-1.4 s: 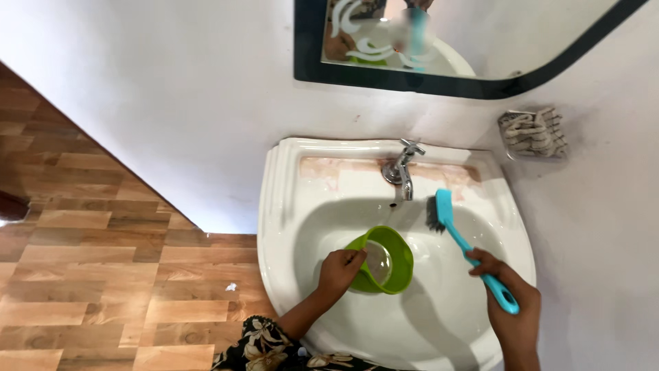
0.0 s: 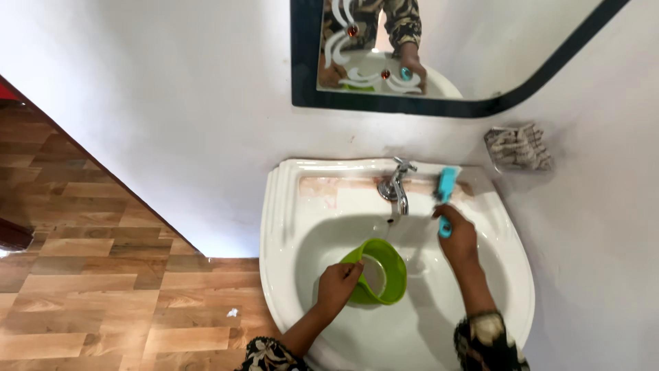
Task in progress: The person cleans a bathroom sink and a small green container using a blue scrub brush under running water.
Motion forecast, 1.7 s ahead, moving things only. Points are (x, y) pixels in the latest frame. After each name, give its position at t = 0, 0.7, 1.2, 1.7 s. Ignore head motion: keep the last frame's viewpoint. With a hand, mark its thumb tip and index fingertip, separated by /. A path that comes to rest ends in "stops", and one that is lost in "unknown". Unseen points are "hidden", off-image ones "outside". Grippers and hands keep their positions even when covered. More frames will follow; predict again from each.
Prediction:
small green plastic mug: (377, 272) (382, 272) (370, 249) (358, 235)
blue scrub brush: (445, 202) (478, 204) (450, 299) (417, 280)
left hand: (361, 262)/(349, 285) (364, 262)/(352, 284) (345, 249)/(340, 271) (329, 240)/(331, 262)
right hand: (446, 227)/(435, 215) (489, 228)/(476, 220) (450, 334)/(435, 310) (405, 309)/(400, 302)

